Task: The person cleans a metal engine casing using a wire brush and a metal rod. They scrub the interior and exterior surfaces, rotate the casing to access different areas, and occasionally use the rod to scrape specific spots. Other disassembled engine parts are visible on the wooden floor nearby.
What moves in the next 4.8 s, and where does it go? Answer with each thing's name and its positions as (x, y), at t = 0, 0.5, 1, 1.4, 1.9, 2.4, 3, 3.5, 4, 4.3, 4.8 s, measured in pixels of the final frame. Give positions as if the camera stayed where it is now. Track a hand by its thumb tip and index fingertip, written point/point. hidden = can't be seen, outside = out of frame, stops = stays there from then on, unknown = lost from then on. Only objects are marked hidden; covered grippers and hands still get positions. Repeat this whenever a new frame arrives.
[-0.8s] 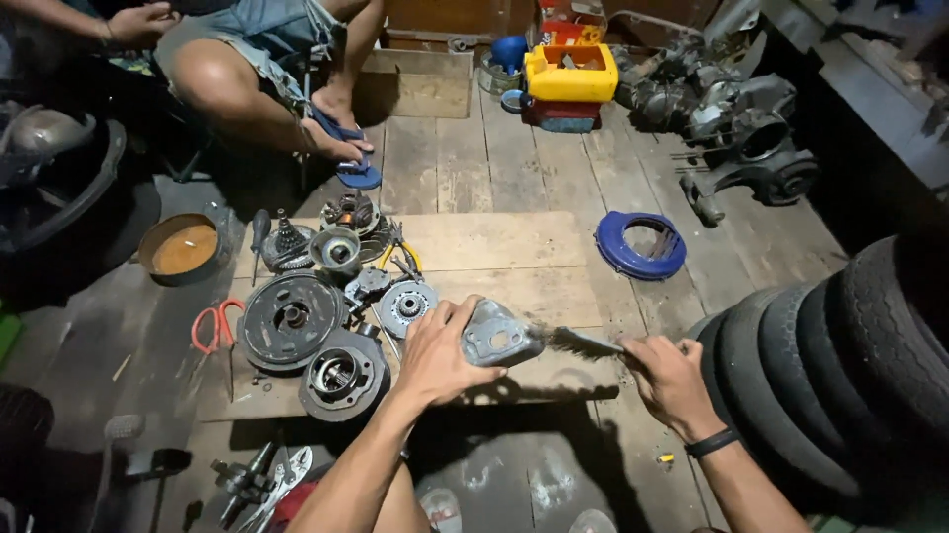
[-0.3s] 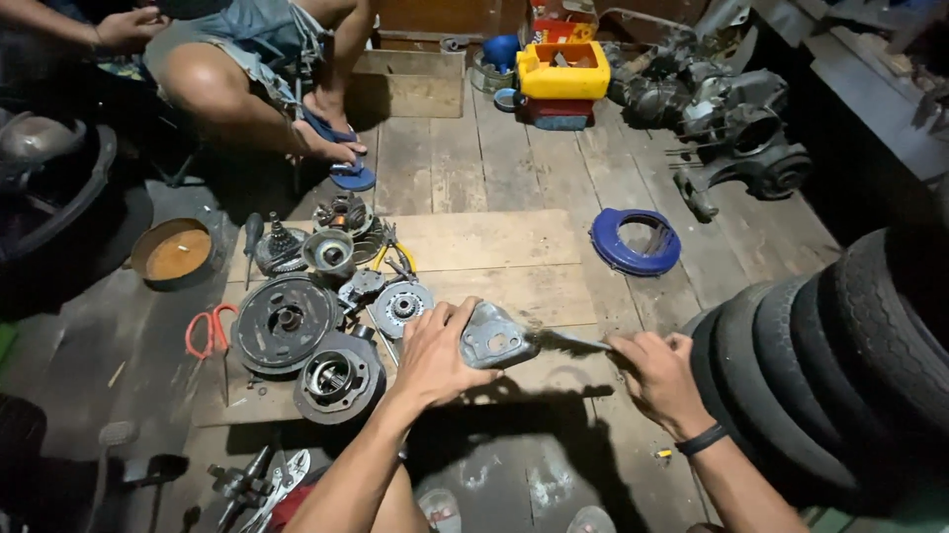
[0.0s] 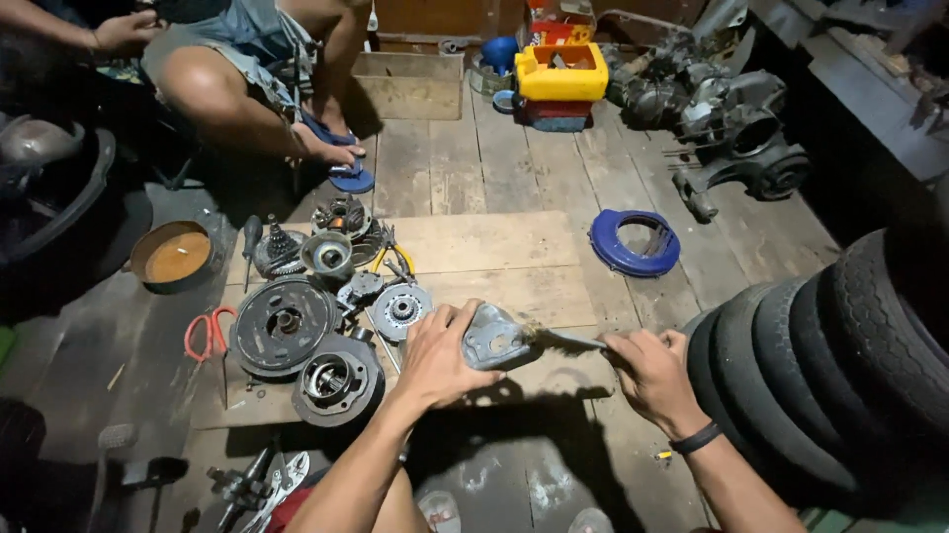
gray metal engine casing: (497, 338) (491, 324) (494, 319) (473, 311) (452, 315) (456, 312) (452, 330) (473, 341) (465, 336) stops
wire brush with red handle: (580, 342) (625, 325) (632, 318) (631, 312) (645, 302) (609, 308) (567, 327) (531, 328) (520, 331) (527, 351) (526, 356)
left hand: (496, 379)/(478, 302) (498, 368)/(468, 286) (506, 362)/(468, 278) (490, 334)/(447, 275) (465, 306)/(436, 282) (408, 278)/(456, 292) (425, 291)/(458, 308) (461, 294)/(468, 315) (454, 293)/(447, 299) (464, 304)/(462, 310) (449, 307)/(467, 319)
right hand: (606, 351)/(603, 343) (657, 356)/(653, 338) (657, 341)/(661, 332) (656, 340)/(664, 349) (646, 344)/(654, 336) (622, 350)/(625, 331) (608, 364)/(606, 339) (558, 354)/(550, 341) (551, 358)/(545, 342) (570, 376)/(560, 362) (570, 383)/(564, 366)

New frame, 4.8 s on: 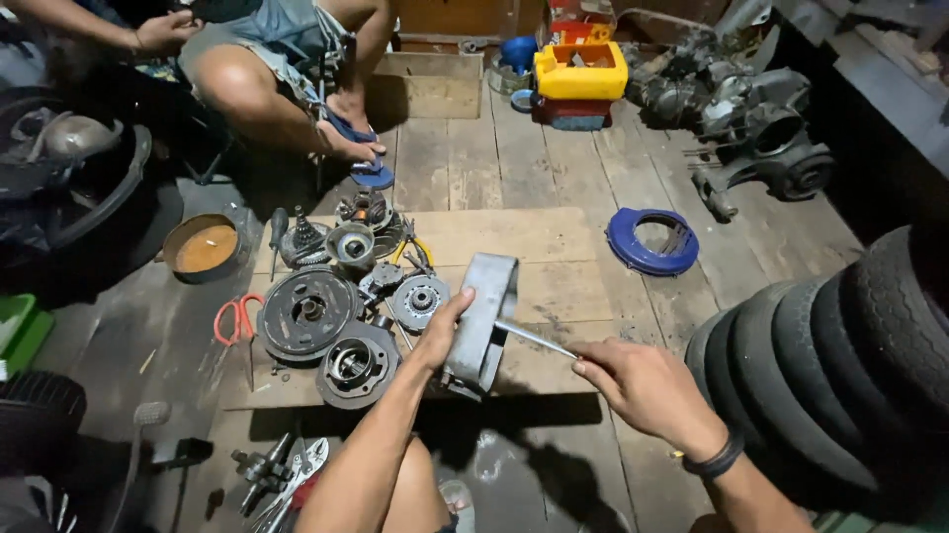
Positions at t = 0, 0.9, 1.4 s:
gray metal engine casing: (479, 324) (455, 293) (454, 313)
wire brush with red handle: (540, 341) (641, 294) (636, 296)
left hand: (465, 295)/(481, 308) (413, 270)/(443, 252) (403, 290)/(459, 290)
right hand: (583, 366)/(577, 350) (663, 343)/(667, 327) (660, 357)/(660, 331)

